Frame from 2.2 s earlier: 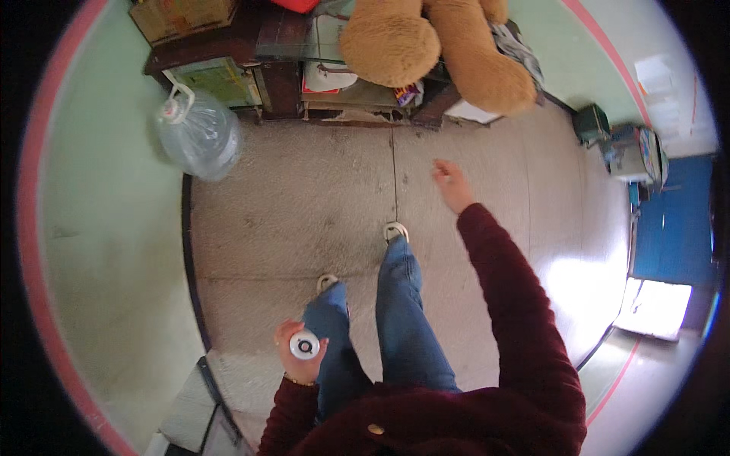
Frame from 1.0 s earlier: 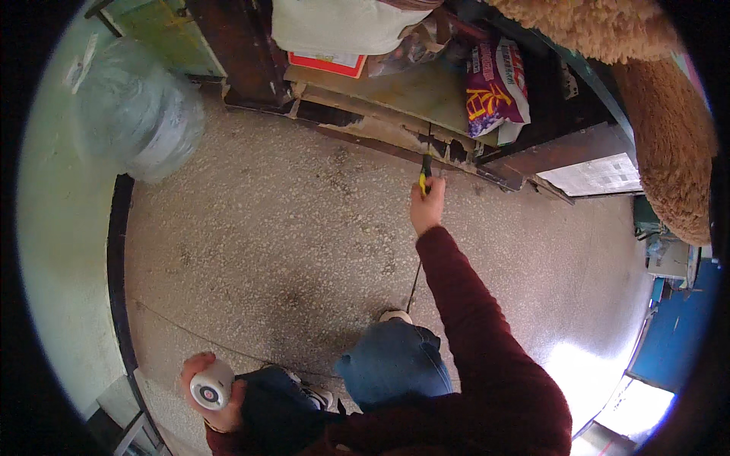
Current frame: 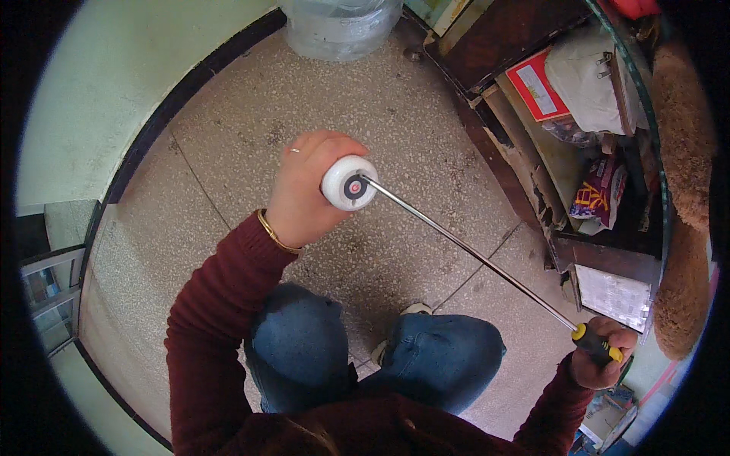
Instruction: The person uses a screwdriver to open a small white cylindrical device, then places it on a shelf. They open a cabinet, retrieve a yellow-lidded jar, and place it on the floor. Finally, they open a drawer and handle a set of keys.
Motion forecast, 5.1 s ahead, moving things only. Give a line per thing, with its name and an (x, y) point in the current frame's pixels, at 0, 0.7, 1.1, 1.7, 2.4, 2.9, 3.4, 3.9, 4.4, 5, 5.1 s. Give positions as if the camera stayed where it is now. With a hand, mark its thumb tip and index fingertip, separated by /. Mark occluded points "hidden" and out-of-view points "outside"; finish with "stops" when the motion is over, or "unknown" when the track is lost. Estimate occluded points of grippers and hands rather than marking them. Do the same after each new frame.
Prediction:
small white cylindrical device: (348, 184) (362, 247) (363, 259) (354, 278) (346, 241) (367, 256) (372, 299) (375, 268) (367, 261) (358, 292) (363, 247)
long screwdriver with black and yellow handle: (493, 267) (532, 296) (535, 288) (526, 296) (507, 259) (537, 264) (571, 290) (594, 201) (558, 258) (569, 260) (550, 201)
left hand: (362, 191)/(363, 157) (356, 264)/(377, 230) (356, 275)/(376, 241) (342, 299)/(364, 271) (345, 245)/(350, 221) (360, 278)/(373, 244) (361, 331)/(384, 301) (369, 296)/(375, 260) (365, 293)/(374, 258) (355, 328)/(371, 292) (364, 278)/(364, 240)
right hand: (610, 374)/(610, 345) (647, 374)/(663, 327) (666, 334)/(656, 295) (633, 344)/(648, 291) (625, 285)/(615, 270) (696, 290)/(698, 227) unknown

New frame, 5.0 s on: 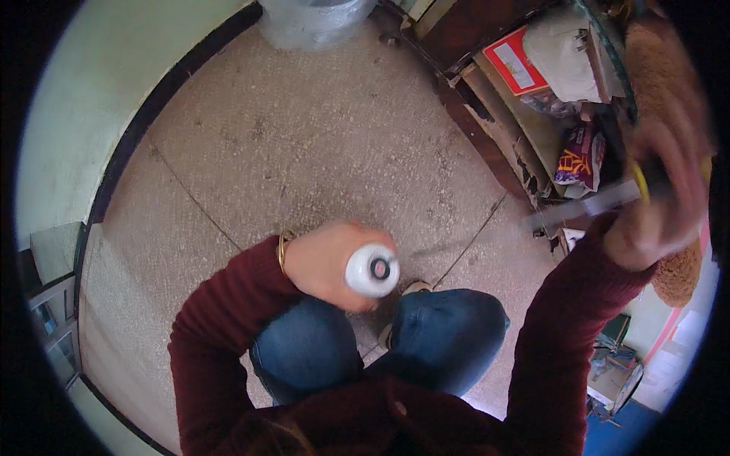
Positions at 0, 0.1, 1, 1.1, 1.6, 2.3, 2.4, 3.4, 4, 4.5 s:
small white cylindrical device: (371, 270) (368, 226) (355, 269) (356, 278) (362, 273) (358, 239) (357, 239) (357, 237) (359, 234) (367, 243)
long screwdriver with black and yellow handle: (570, 210) (547, 160) (555, 261) (540, 282) (575, 233) (569, 228) (567, 229) (537, 265) (538, 269) (540, 295)
left hand: (372, 306)/(383, 268) (372, 256)/(368, 219) (350, 301)/(371, 264) (343, 309)/(368, 276) (352, 313)/(372, 273) (360, 266)/(374, 229) (362, 266)/(376, 226) (368, 260)/(382, 222) (358, 257)/(372, 216) (369, 264)/(377, 223)

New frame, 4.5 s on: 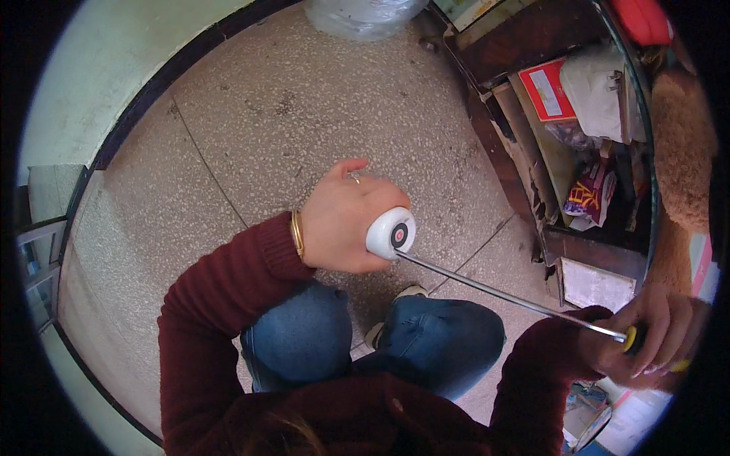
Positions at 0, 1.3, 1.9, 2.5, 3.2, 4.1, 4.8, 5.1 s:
small white cylindrical device: (388, 233) (379, 216) (388, 253) (387, 214) (370, 294) (400, 260) (348, 214) (341, 199)
long screwdriver with black and yellow handle: (544, 311) (541, 292) (528, 327) (545, 266) (522, 343) (538, 319) (545, 237) (531, 222)
left hand: (386, 255)/(403, 214) (380, 237)/(391, 200) (380, 276)/(401, 242) (376, 230)/(390, 196) (343, 327)/(386, 312) (377, 278)/(402, 257) (358, 252)/(377, 210) (351, 236)/(367, 191)

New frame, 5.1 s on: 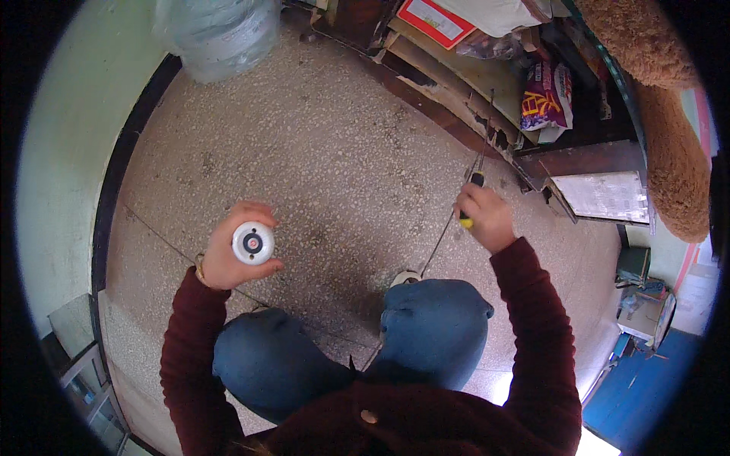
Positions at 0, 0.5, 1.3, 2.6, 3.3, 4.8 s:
small white cylindrical device: (253, 243) (213, 250) (291, 240) (454, 222) (469, 197) hidden
long screwdriver with black and yellow handle: (480, 162) (487, 140) hidden hidden hidden hidden
left hand: (279, 269)/(271, 225) (241, 276)/(230, 231) (304, 256)/(303, 207) (359, 171)/(353, 136) (477, 376)/(486, 341) (460, 373)/(471, 359)
right hand: (460, 216)/(459, 209) (465, 176)/(467, 162) (431, 162)/(436, 146) (459, 221)/(459, 204) (477, 198)/(473, 173) (474, 236)/(473, 209)

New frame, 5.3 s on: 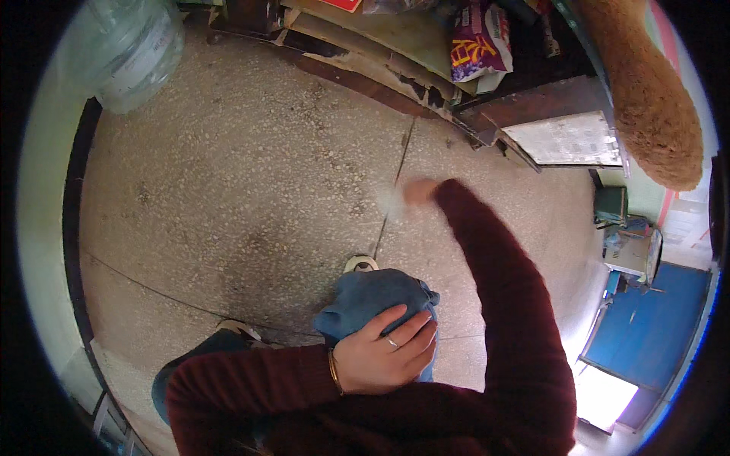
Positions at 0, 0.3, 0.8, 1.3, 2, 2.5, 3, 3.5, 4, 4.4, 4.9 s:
small white cylindrical device: (391, 198) (399, 196) (355, 218) (325, 235) (399, 232) (420, 231) (381, 195) (345, 205) (337, 188) (353, 197) (365, 188)
left hand: (417, 362)/(427, 345) (437, 362)/(445, 341) (444, 351)/(446, 336) (442, 353)/(448, 336) (446, 349)/(448, 338) (440, 350)/(441, 338) (427, 364)/(439, 343) (411, 332)/(422, 288) (327, 239)/(323, 202) (349, 224)/(340, 170) (363, 220)/(347, 158)
right hand: (407, 198)/(398, 165) (406, 230)/(392, 187) (343, 241)/(319, 198) (311, 265)/(280, 205) (464, 257)/(464, 208) (439, 235)/(426, 206) (395, 214)/(390, 190) (350, 221)/(347, 194) (330, 210)/(353, 169) (336, 234)/(369, 185) (352, 222)/(399, 160)

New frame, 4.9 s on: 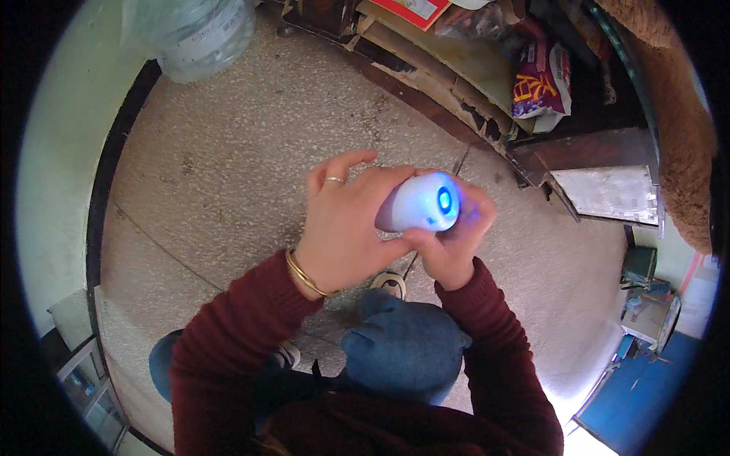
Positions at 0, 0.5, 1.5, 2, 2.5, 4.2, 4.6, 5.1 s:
small white cylindrical device: (420, 203) (537, 171) (416, 222) (410, 209) (375, 196) hidden (352, 182) (354, 210)
left hand: (411, 235)/(408, 170) (391, 148)/(407, 141) (306, 119)/(436, 112) (300, 117)/(417, 96) (286, 117)/(381, 86) unknown
right hand: (400, 235)/(457, 183) (592, 187)/(552, 134) (394, 289)/(514, 178) (384, 276)/(500, 143) (453, 292)/(527, 132) (415, 310)/(385, 316) (378, 273)/(414, 216) (338, 251)/(362, 214)

